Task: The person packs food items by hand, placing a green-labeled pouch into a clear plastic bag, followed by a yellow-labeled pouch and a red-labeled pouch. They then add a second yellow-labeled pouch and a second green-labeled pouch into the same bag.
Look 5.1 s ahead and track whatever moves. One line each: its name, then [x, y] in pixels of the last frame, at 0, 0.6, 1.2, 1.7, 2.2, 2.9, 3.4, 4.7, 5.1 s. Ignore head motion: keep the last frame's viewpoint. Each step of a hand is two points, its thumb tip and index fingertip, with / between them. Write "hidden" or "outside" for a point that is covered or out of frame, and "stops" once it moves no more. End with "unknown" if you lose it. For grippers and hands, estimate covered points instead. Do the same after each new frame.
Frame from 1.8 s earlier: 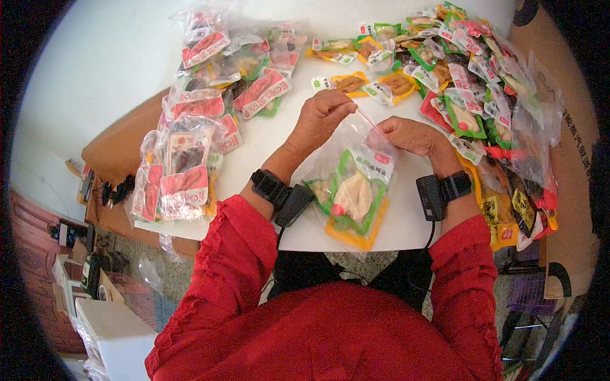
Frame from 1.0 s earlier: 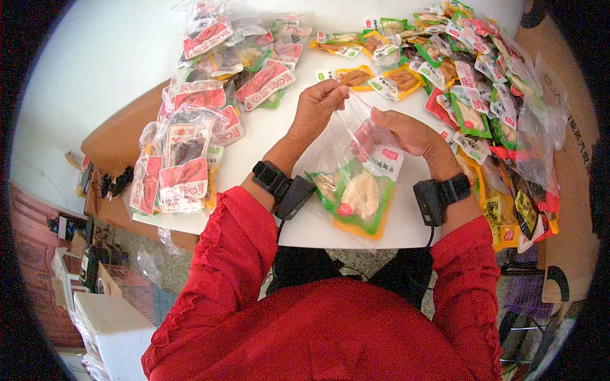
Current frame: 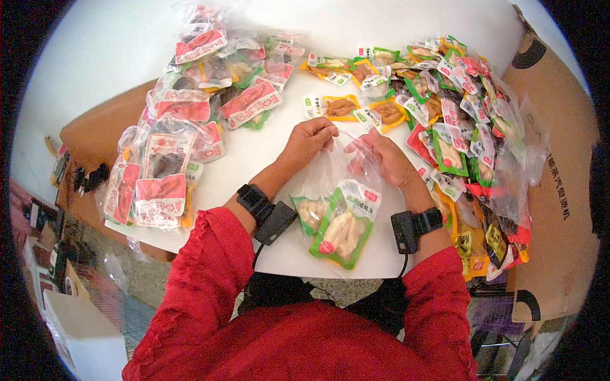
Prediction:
clear zip bag with green snack pouches: [337, 202] [340, 196] [334, 195] [334, 189] [345, 194] [331, 204] [333, 206] [335, 208] [340, 216]
large yellow duck leg pouch: [465, 238] [465, 238] [465, 238] [465, 238] [465, 238] [465, 238] [465, 238] [476, 234] [454, 136]
left hand: [334, 129]/[336, 137] [322, 117]/[326, 126] [329, 124]/[331, 132] [325, 121]/[328, 127] [329, 122]/[335, 124] [324, 121]/[329, 129] [322, 119]/[329, 127] [324, 122]/[331, 130] [347, 147]/[359, 144]
right hand: [365, 135]/[349, 152] [361, 141]/[350, 145] [363, 159]/[352, 152] [355, 151]/[349, 144] [344, 160]/[340, 153] [349, 167]/[344, 163] [351, 168]/[351, 155] [487, 276]/[496, 265] [481, 186]/[484, 170]

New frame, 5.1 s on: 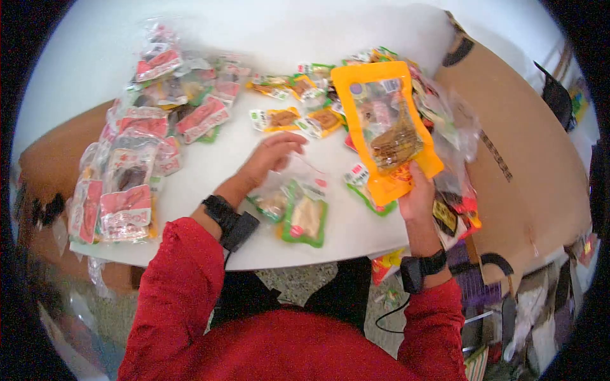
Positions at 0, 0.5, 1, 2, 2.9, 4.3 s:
clear zip bag with green snack pouches: [295, 198] [298, 184] stops
large yellow duck leg pouch: [386, 129] [271, 114] [277, 122] [269, 117] [307, 174] [306, 174]
left hand: [293, 146]/[303, 144] [270, 120]/[282, 117] [277, 134]/[284, 123] [297, 145]/[278, 115] [286, 126]/[303, 132] [279, 132]/[284, 126]
right hand: [414, 163]/[416, 150] [314, 123]/[305, 116] [320, 125]/[309, 118] [322, 126]/[317, 121] [331, 121]/[324, 117] [324, 124]/[312, 122]

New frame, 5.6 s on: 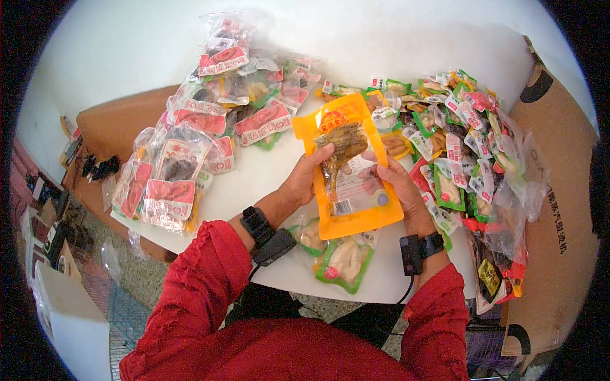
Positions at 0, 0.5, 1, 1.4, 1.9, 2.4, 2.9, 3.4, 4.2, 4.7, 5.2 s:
large yellow duck leg pouch: [346, 166] [351, 163] [360, 157] [359, 157] [355, 159] [333, 144] [395, 109] [353, 158] [349, 174] stops
left hand: [330, 145]/[347, 147] [331, 144]/[343, 145] [346, 161]/[350, 153] [348, 161]/[349, 154] [328, 143]/[336, 143] [325, 141]/[320, 131] [344, 153]/[342, 135] [296, 121]/[338, 136] [335, 150]/[344, 151] [325, 148]/[334, 147] [324, 155]/[334, 152]
right hand: [381, 166]/[367, 156] [396, 156]/[368, 158] [393, 169]/[360, 160] [400, 146]/[364, 144] [408, 149]/[373, 148] [369, 168]/[377, 138] [382, 160]/[387, 142] [391, 171]/[374, 158] [376, 176]/[360, 170] stops

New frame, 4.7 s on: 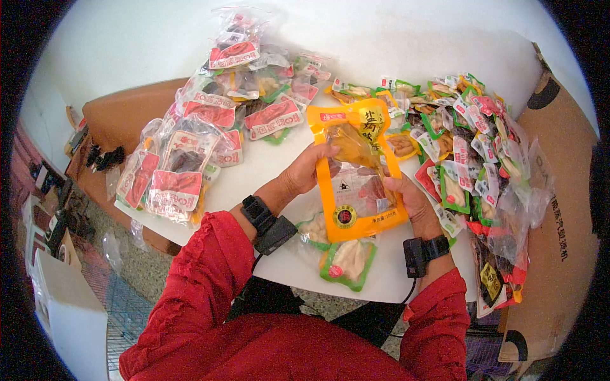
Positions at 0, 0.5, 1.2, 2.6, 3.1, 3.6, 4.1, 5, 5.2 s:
clear zip bag with green snack pouches: [338, 251] [338, 251] [338, 251] [338, 251] [338, 251] [338, 251] [338, 251] [347, 228] [351, 230]
large yellow duck leg pouch: [357, 170] [359, 171] [358, 168] [361, 168] [349, 128] [376, 132] [356, 121] [417, 134] [405, 151]
left hand: [335, 145]/[344, 145] [333, 151]/[343, 149] [336, 157]/[338, 163] [325, 127]/[339, 133] [303, 118]/[309, 121] [323, 124]/[339, 132] [332, 129]/[332, 139] [353, 176]/[358, 165] [363, 168]/[363, 164]
right hand: [388, 176]/[369, 169] [388, 176]/[370, 168] [389, 177]/[371, 168] [409, 157]/[376, 160] [393, 156]/[382, 148] [392, 158]/[393, 146] [400, 149]/[408, 139] [452, 141]/[448, 133] [440, 139]/[435, 131]

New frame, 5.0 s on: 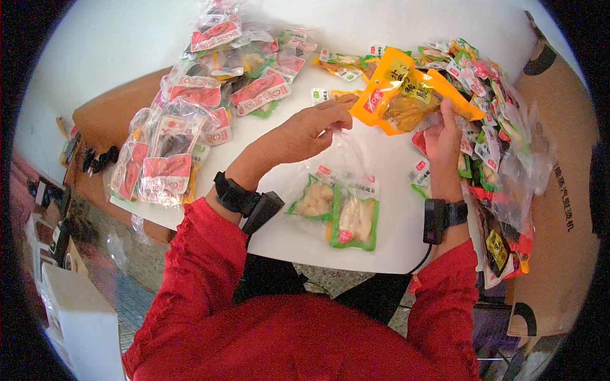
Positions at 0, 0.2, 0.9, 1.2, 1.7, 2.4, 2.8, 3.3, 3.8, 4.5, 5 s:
clear zip bag with green snack pouches: [339, 192] [342, 194] [367, 220] [370, 219] [367, 211] [353, 215] [348, 210] [334, 203] [325, 226] [353, 218] [360, 202]
large yellow duck leg pouch: [410, 95] [399, 113] [397, 171] [411, 167] [392, 163] [391, 173] [373, 169] [361, 167] [364, 201] [347, 208] [355, 206]
left hand: [344, 140]/[348, 128] [353, 130]/[353, 126] [402, 144]/[395, 134] [391, 145]/[387, 136] [385, 129]/[386, 128] [355, 129]/[358, 129] [382, 105]/[380, 102] [363, 106]/[364, 107] [372, 190]/[387, 180] [415, 130]/[412, 116] [353, 130]/[366, 121]
right hand: [447, 100]/[442, 93] [434, 99]/[429, 92] [408, 115]/[394, 125] [431, 108]/[412, 117] [413, 108]/[403, 113] [423, 131]/[404, 114] [407, 132]/[393, 121] [391, 132]/[380, 124] [398, 122]/[387, 122] [377, 153]/[365, 147] [386, 173]/[372, 135]

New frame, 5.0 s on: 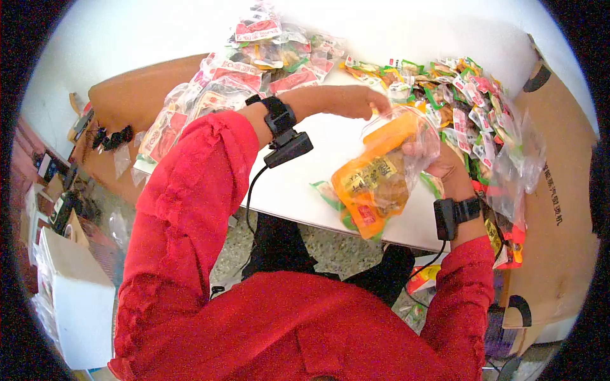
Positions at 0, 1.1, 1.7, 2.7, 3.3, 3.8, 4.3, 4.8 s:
clear zip bag with green snack pouches: [381, 173] [372, 176] [358, 168] [357, 168] [357, 173] [363, 170] [360, 167] [362, 176]
large yellow duck leg pouch: [379, 173] [367, 181] [353, 173] [346, 170] [350, 178] [353, 178] [353, 174] [357, 182]
red and white snack pouch: hidden [431, 140] [431, 140] [431, 140] [431, 140] [431, 140] [457, 121] [384, 107]
left hand: [379, 118]/[388, 114] [373, 103]/[365, 103] [336, 175]/[345, 142] [341, 139]/[325, 140] [378, 130]/[386, 96] [372, 119]/[371, 117] [359, 97]/[367, 99] [379, 111]/[383, 111]
right hand: [404, 148]/[393, 122] [384, 149]/[381, 148] [389, 134]/[384, 136] [415, 170]/[412, 165] [396, 159]/[393, 139] [411, 148]/[413, 135] [430, 115]/[433, 112] [405, 91]/[403, 91]

